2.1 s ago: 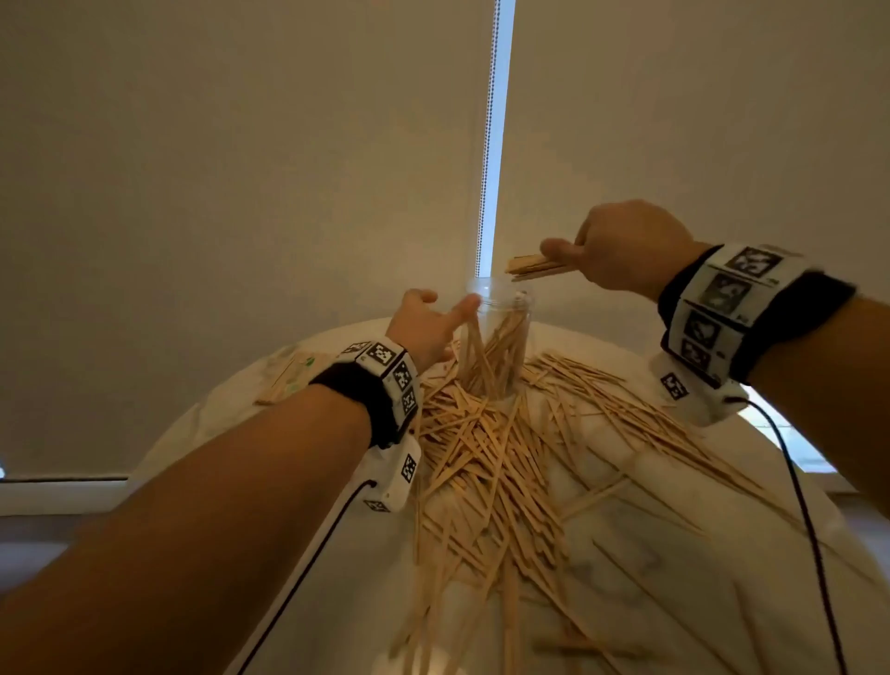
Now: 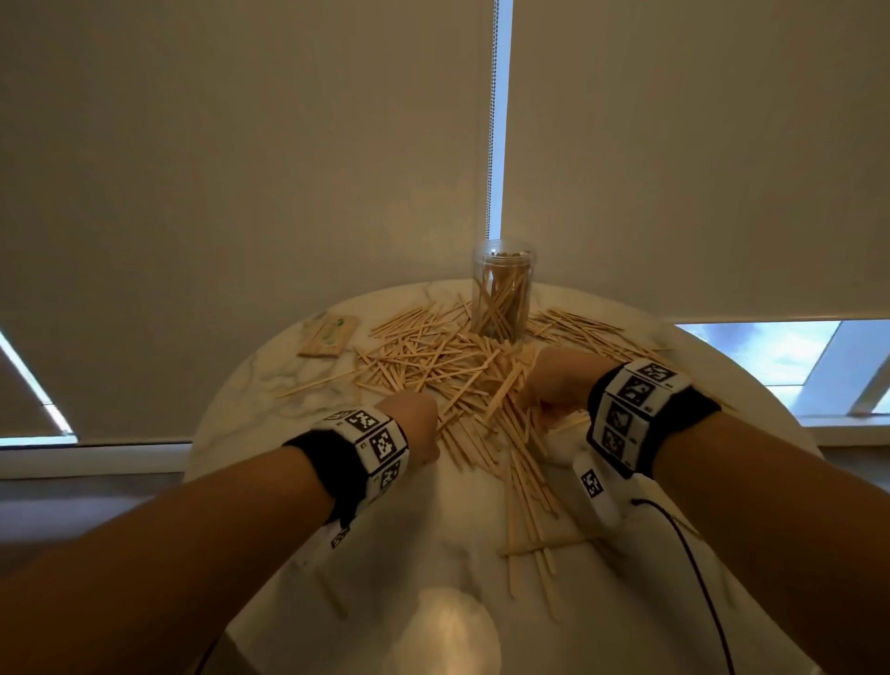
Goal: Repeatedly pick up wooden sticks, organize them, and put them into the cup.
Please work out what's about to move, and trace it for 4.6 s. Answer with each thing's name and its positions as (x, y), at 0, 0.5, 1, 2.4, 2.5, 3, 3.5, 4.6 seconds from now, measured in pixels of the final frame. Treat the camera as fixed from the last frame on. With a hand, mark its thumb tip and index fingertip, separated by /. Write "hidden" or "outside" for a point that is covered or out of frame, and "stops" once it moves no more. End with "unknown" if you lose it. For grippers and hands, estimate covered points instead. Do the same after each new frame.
bundle of wooden sticks: (512, 385) (556, 350) (556, 335) (457, 336) (458, 347) (460, 357) (426, 410) (293, 502)
left hand: (428, 444)/(413, 444) (412, 368)/(417, 384) (478, 328)/(451, 386) (477, 293)/(460, 349) (488, 303)/(466, 353) (498, 309)/(478, 347) (471, 433)/(441, 443) (336, 530)/(263, 539)
right hand: (520, 403)/(525, 405) (555, 367)/(559, 381) (550, 349)/(552, 361) (477, 241)/(485, 192) (472, 249)/(470, 216) (469, 248)/(454, 243) (530, 436)/(525, 433) (644, 493)/(652, 480)

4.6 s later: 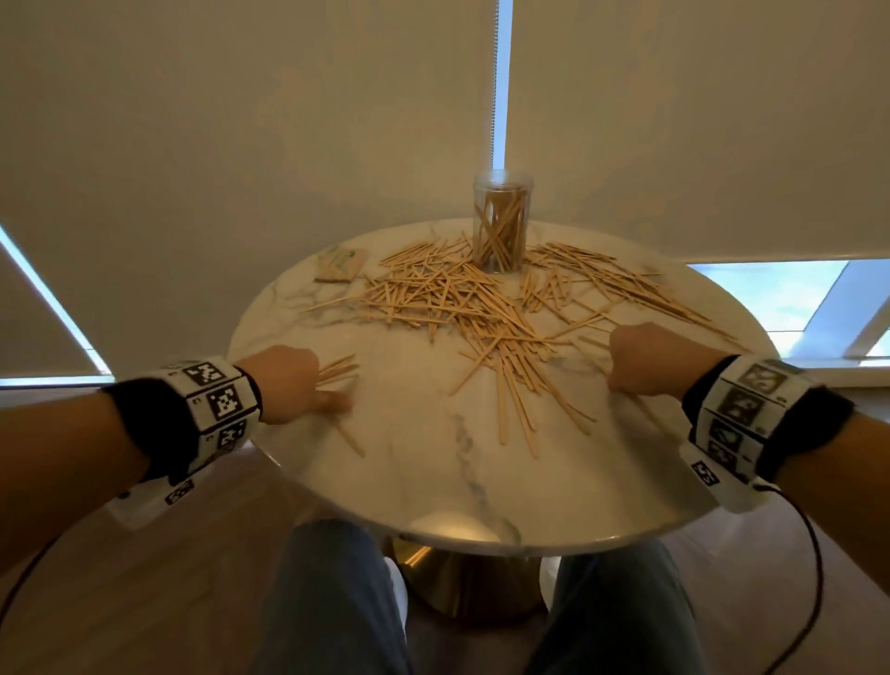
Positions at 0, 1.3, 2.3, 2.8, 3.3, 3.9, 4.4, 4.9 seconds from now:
bundle of wooden sticks: (320, 374) (412, 345) (477, 235) (433, 185) (465, 167) (458, 203) (498, 212) (472, 185)
left hand: (356, 399)/(298, 401) (431, 318)/(433, 335) (510, 187)/(509, 239) (429, 165)/(443, 171) (473, 149)/(498, 169) (415, 128)/(444, 141) (512, 174)/(492, 212) (445, 98)/(451, 135)
right hand: (614, 375)/(623, 367) (526, 398)/(539, 394) (507, 231)/(495, 254) (441, 219)/(446, 195) (457, 203)/(460, 211) (470, 225)/(476, 241) (490, 231)/(495, 221) (477, 183)/(488, 186)

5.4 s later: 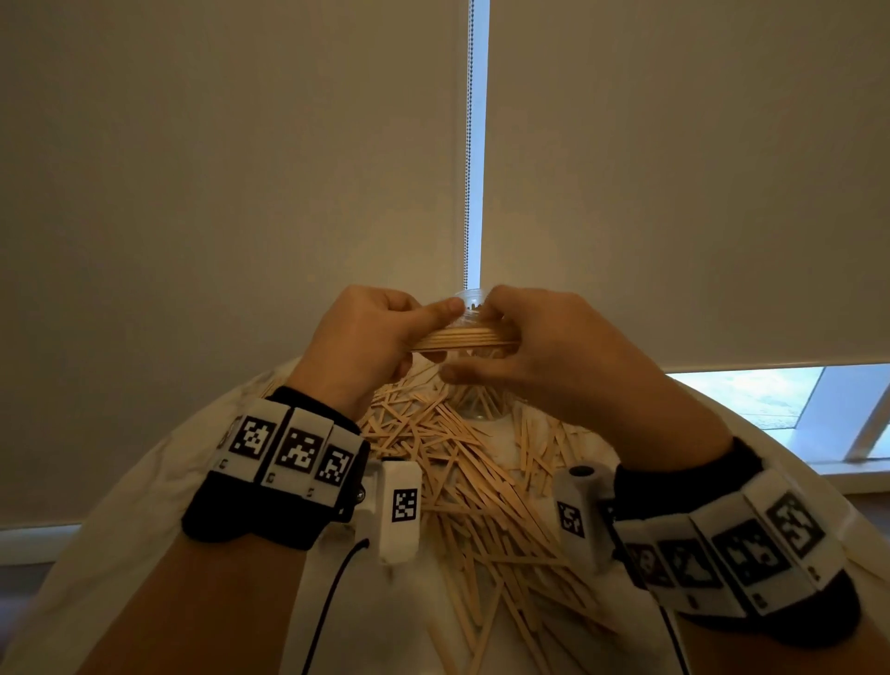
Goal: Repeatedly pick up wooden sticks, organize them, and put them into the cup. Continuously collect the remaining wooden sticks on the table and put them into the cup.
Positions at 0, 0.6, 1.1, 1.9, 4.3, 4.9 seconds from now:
bundle of wooden sticks: (466, 337) (541, 284) (493, 337) hidden hidden hidden
bundle of wooden sticks: hidden hidden hidden hidden (553, 652) (572, 649)
left hand: (460, 292)/(440, 336) (421, 329)/(424, 334) (506, 346)/(457, 300) (525, 355)/(452, 311) (361, 576)/(369, 532) (377, 602)/(360, 566)
right hand: (442, 354)/(472, 334) (574, 250)/(581, 298) (480, 298)/(499, 300) (514, 260)/(514, 288) (541, 672)/(559, 647) (561, 665)/outside

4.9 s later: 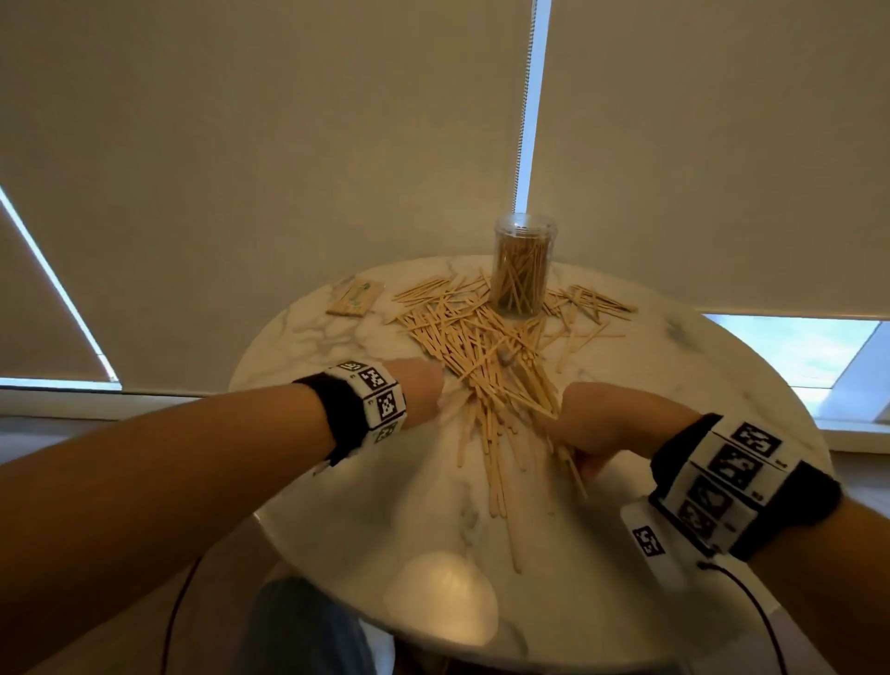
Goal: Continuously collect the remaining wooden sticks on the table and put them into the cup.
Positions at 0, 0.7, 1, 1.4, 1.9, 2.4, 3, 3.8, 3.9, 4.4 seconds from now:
bundle of wooden sticks: (549, 415) (605, 381) (618, 368) (602, 306) (535, 288) (469, 285) (468, 274) (481, 270) (493, 289) (514, 298)
left hand: (433, 399)/(422, 384) (458, 392)/(439, 385) (437, 342)/(437, 364) (432, 279)/(436, 299) (528, 232)/(531, 292) (483, 277)/(490, 273) (502, 240)/(497, 269) (505, 249)/(502, 290) (520, 261)/(510, 307) (538, 292)/(539, 332)
right hand: (542, 424)/(566, 454) (602, 402)/(607, 420) (620, 391)/(615, 409) (595, 332)/(590, 345) (534, 321)/(528, 331) (500, 348)/(499, 342) (520, 270)/(520, 283) (506, 312)/(515, 304) (541, 258)/(554, 210) (575, 185)/(564, 189)

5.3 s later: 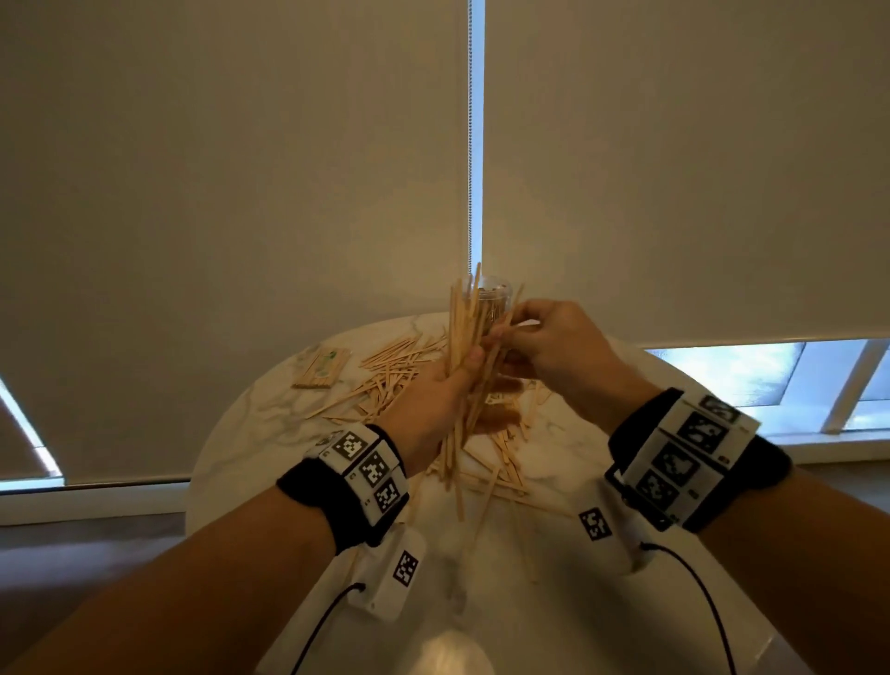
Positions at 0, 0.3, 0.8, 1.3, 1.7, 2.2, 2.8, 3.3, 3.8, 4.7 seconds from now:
bundle of wooden sticks: (464, 373) (473, 392) (472, 404) (433, 344) (448, 350) (467, 400) (491, 382) (481, 386) (494, 400) (517, 249)
left hand: (481, 345)/(502, 353) (508, 366)/(506, 391) (523, 372)/(515, 390) (446, 319)/(452, 330) (458, 310)/(469, 332) (488, 348)/(481, 383) (489, 377)/(456, 406) (461, 317)/(486, 360) (503, 364)/(486, 410) (481, 325)/(437, 302)
right hand: (500, 326)/(497, 332) (498, 289)/(516, 263) (473, 302)/(473, 318) (430, 420)/(429, 412) (460, 386)/(459, 394) (477, 416)/(498, 421) (504, 415)/(513, 388) (521, 378)/(538, 392) (492, 407)/(502, 396) (532, 212)/(554, 231)

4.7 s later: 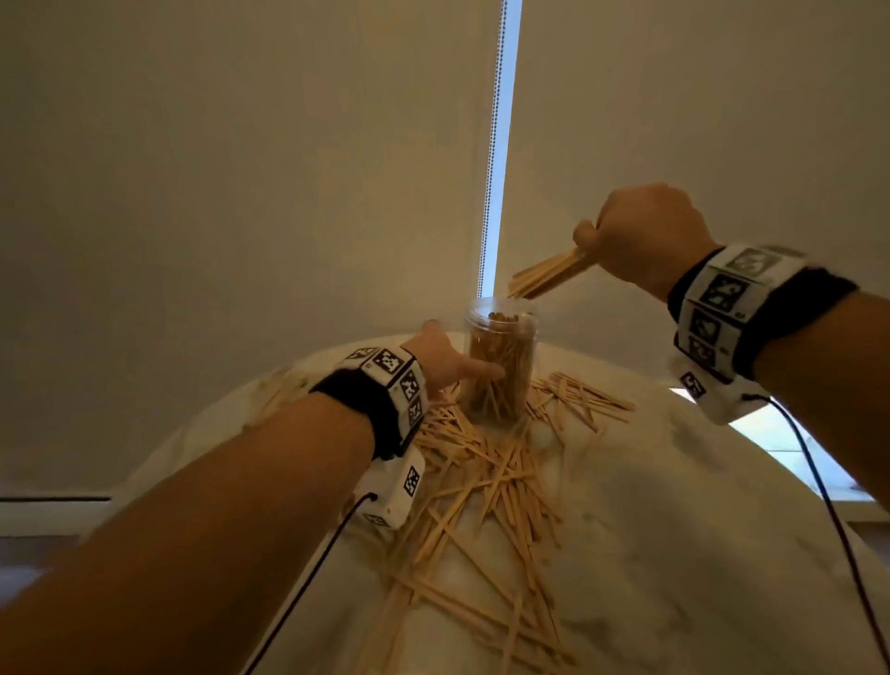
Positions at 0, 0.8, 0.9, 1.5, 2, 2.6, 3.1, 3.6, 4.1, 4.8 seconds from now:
bundle of wooden sticks: (559, 270) (503, 331) (503, 339) hidden hidden hidden hidden hidden hidden hidden
bundle of wooden sticks: hidden hidden hidden hidden hidden hidden hidden outside outside (495, 558)
left hand: (502, 371)/(441, 330) (516, 356)/(474, 307) (518, 356)/(474, 306) (520, 363)/(480, 308) (517, 364)/(475, 308) (508, 385)/(449, 337) (378, 629)/(275, 630) outside/(360, 653) (375, 613)/(355, 619) (544, 516)/(554, 589)
right hand: (586, 221)/(615, 250) (494, 308)/(492, 309) (486, 308)/(495, 313) (477, 303)/(493, 311) (494, 301)/(510, 309) (516, 293)/(539, 320) (504, 650)/(617, 661) outside outside (496, 595)/(477, 580)

